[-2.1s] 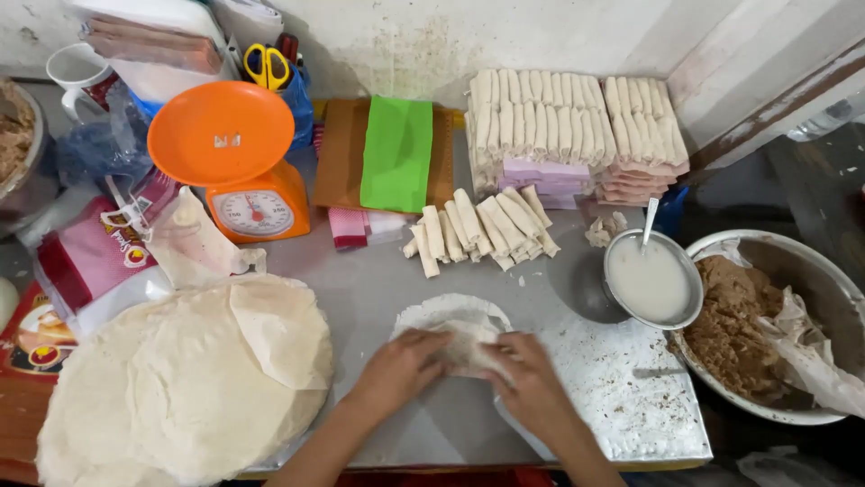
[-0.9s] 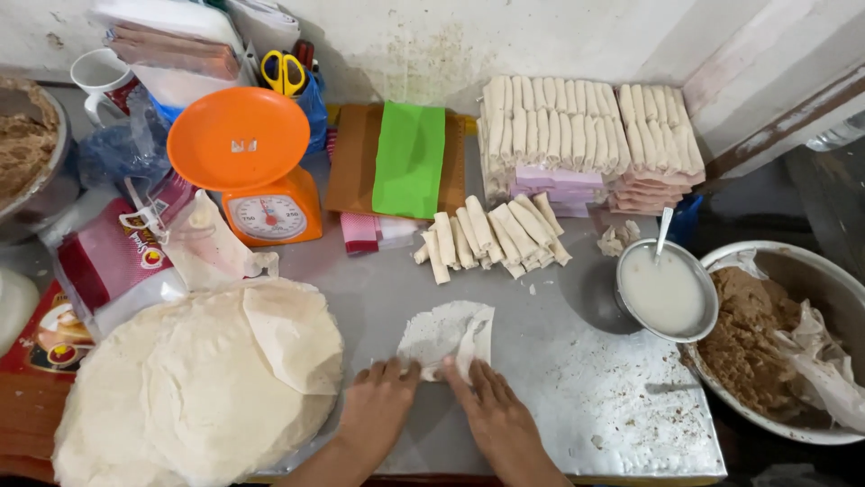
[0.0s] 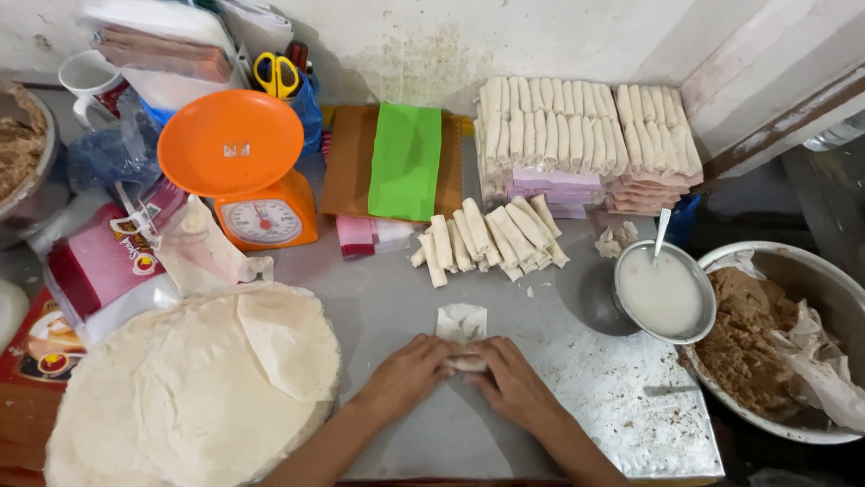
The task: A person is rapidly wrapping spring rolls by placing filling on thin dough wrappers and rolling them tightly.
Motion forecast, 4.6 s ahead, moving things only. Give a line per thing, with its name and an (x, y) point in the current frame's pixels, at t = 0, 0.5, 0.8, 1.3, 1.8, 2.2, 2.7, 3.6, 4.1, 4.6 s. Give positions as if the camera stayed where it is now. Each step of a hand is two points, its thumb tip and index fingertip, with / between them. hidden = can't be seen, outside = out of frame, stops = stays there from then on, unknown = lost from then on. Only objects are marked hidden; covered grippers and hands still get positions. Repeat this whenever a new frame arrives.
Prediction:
spring roll wrapper: (464, 352) (462, 328) (466, 315) (463, 327) hidden hidden hidden hidden hidden hidden
spring roll wrapper: (288, 342) (288, 342) (288, 342) (288, 342) (361, 319) (479, 418) (489, 369) (475, 359) (474, 369) (473, 369)
metal fork: (670, 390) (670, 390) (670, 390) (670, 390) (670, 390) (670, 390) (670, 390) (670, 390) (730, 373) (792, 356)
left hand: (448, 369)/(455, 353) (452, 323)/(451, 318) (449, 319)/(454, 312) (409, 357)/(443, 317) (356, 371)/(379, 337) (462, 375)/(457, 325) (461, 382)/(472, 370) (470, 446)/(472, 440) (455, 432)/(463, 427) (448, 430)/(461, 428)
right hand: (467, 379)/(468, 350) (480, 329)/(473, 325) (479, 324)/(472, 301) (479, 331)/(464, 311) (399, 347)/(397, 298) (503, 381)/(502, 369) (640, 293)/(645, 300) (457, 393)/(458, 350) (784, 429)/(780, 431) (806, 429)/(794, 383)

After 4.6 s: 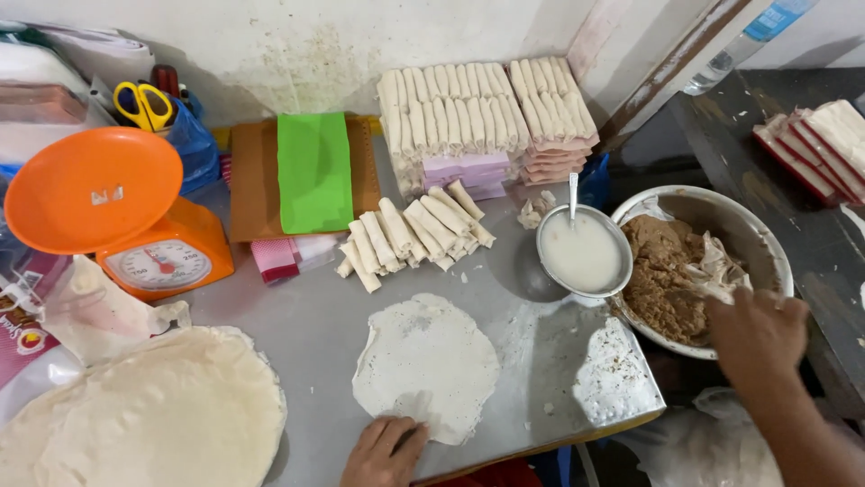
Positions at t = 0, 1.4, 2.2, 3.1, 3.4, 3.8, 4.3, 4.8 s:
spring roll wrapper: (426, 368) (430, 366) (433, 337) (424, 335) (402, 364) (409, 370) (409, 363) (410, 363)
metal fork: (705, 288) (472, 382) (599, 343) stops
left hand: (411, 434)/(424, 429) (424, 435)/(427, 432) (428, 371)/(424, 333) (384, 386)/(392, 372) (376, 414)/(386, 402) (398, 430)/(409, 397) (405, 391)/(408, 378) (401, 382)/(399, 366)
right hand: (730, 350)/(714, 311) (542, 385)/(489, 371) (531, 342)/(526, 308) (469, 357)/(459, 349) (464, 425)/(425, 393) (432, 423)/(419, 384) (421, 389)/(415, 378) (419, 381)/(414, 357)

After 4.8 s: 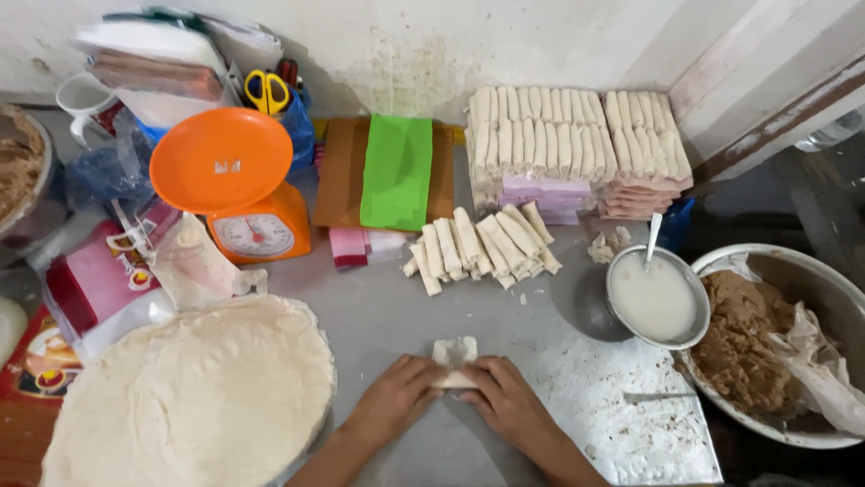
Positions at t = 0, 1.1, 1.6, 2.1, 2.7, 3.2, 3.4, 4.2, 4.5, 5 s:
spring roll wrapper: (456, 372) (497, 239) hidden hidden hidden hidden hidden hidden hidden hidden
stack of round wrappers: (230, 390) (230, 390) (238, 397) (325, 395) (233, 413) (208, 413) stops
spring roll wrapper: hidden hidden hidden hidden (429, 330) (458, 390) (469, 389) (468, 394) (473, 391) (473, 407)
left hand: (445, 388)/(446, 372) (410, 389)/(418, 352) unknown
right hand: (464, 392)/(462, 367) (505, 261)/(502, 251) (285, 435)/(254, 432) (369, 450)/(358, 384) (478, 337)/(466, 326) (436, 472)/(432, 410) (417, 425)/(438, 410) (437, 434)/(438, 444) (457, 451)/(434, 446) (442, 416)/(453, 425)

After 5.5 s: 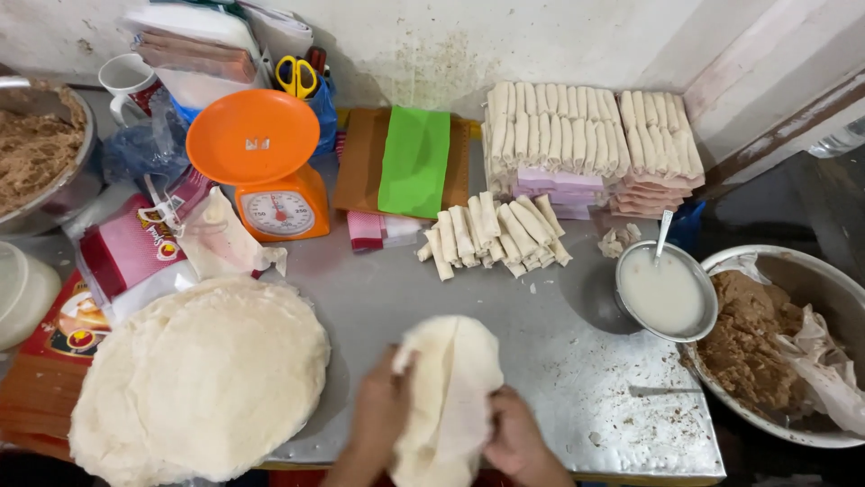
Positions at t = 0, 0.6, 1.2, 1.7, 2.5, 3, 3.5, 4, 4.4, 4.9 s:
metal fork: (664, 391) (664, 391) (664, 391) (664, 391) (775, 359) (735, 364) (526, 393) (595, 377) (652, 363) (652, 363)
spring roll wrapper: (453, 395) (492, 343) (460, 372) (471, 370) (468, 377) (471, 375) (475, 376) (488, 353) (475, 347) (475, 347)
left hand: (401, 366)/(401, 357) (418, 385)/(410, 358) (461, 431)/(462, 414) (465, 459)/(468, 439) (461, 448)/(460, 439) (452, 441)/(460, 434) (461, 439)/(464, 433) (468, 373)/(469, 362) (468, 396)/(477, 364) (428, 385)/(450, 367)
right hand: (478, 407)/(468, 389) (508, 399)/(489, 372) (495, 366)/(518, 318) (447, 359)/(465, 315) (792, 405)/(781, 397) (794, 389)/(741, 372) (592, 403)/(532, 389) (744, 374)/(777, 383) (478, 393)/(475, 369) (517, 400)/(507, 367)

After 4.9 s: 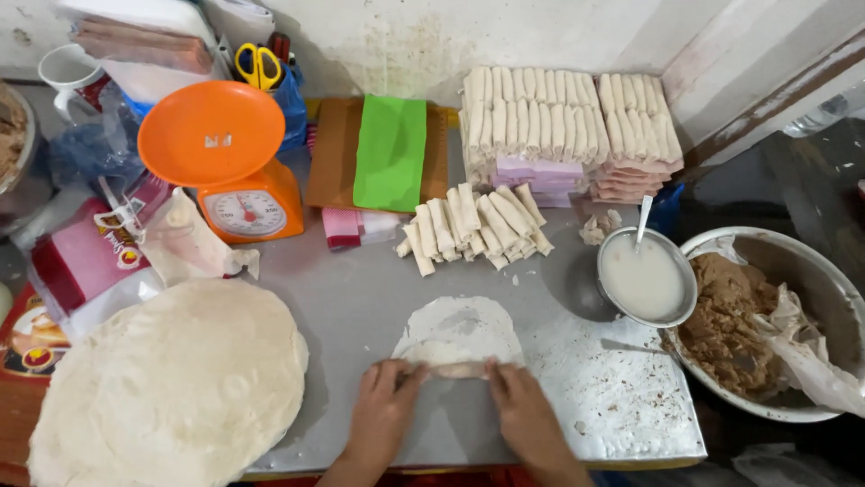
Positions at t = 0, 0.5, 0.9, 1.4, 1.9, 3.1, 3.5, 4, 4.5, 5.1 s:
spring roll wrapper: (458, 341) (444, 339) (457, 341) (459, 339) (461, 328) (451, 211) hidden hidden hidden hidden
spring roll wrapper: hidden hidden hidden hidden hidden hidden hidden (349, 355) (427, 369) (444, 375)
left hand: (412, 383)/(433, 363) (406, 385)/(423, 360) (443, 386)/(454, 358) (453, 364)/(455, 355) (449, 337)/(449, 325) (389, 423)/(397, 386) (333, 450)/(352, 432) (311, 422)/(334, 411) (387, 389)/(393, 387) (396, 373)/(403, 380)
right hand: (502, 392)/(491, 359) (485, 404)/(461, 364) (469, 389)/(463, 353) (467, 369)/(464, 347) (471, 342)/(467, 325) (426, 232)/(434, 224) (289, 391)/(287, 395) (399, 389)/(387, 390) (447, 367)/(443, 373) (442, 385)/(441, 369)

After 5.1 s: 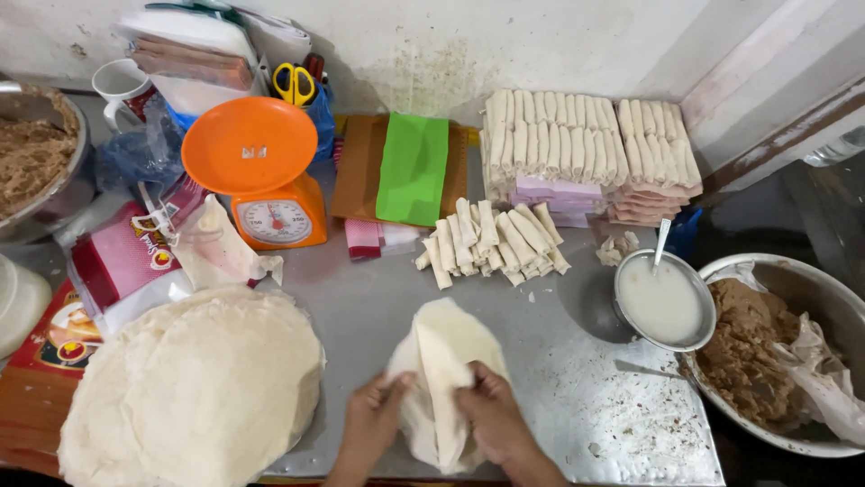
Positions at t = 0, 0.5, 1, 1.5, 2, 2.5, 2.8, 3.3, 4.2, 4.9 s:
spring roll wrapper: (457, 384) (514, 378) (461, 389) (504, 399) (475, 374) (466, 376) (455, 392) (499, 367) (473, 350) (479, 376)
spring roll wrapper: (409, 379) (329, 352) (233, 374) hidden hidden hidden hidden hidden hidden hidden
spring roll wrapper: hidden hidden (424, 369) (341, 365) (241, 361) (241, 361) (241, 361) hidden hidden hidden
spring roll wrapper: hidden hidden hidden hidden hidden hidden (425, 392) (347, 357) (263, 340) (263, 340)
left hand: (409, 380)/(416, 387) (288, 347)/(281, 358) (420, 392)/(426, 383) (279, 334)/(259, 329) (437, 384)/(444, 388) (420, 392)/(426, 359) (413, 385)/(428, 373) (305, 338)/(296, 341) (432, 392)/(454, 379) (463, 443)/(422, 368)
right hand: (453, 395)/(454, 378) (565, 380)/(550, 365) (446, 378)/(454, 379) (553, 386)/(548, 377) (457, 388)/(459, 388) (465, 375)/(460, 382) (473, 372)/(463, 361) (541, 346)/(542, 369) (628, 348)/(650, 314) (433, 380)/(452, 330)

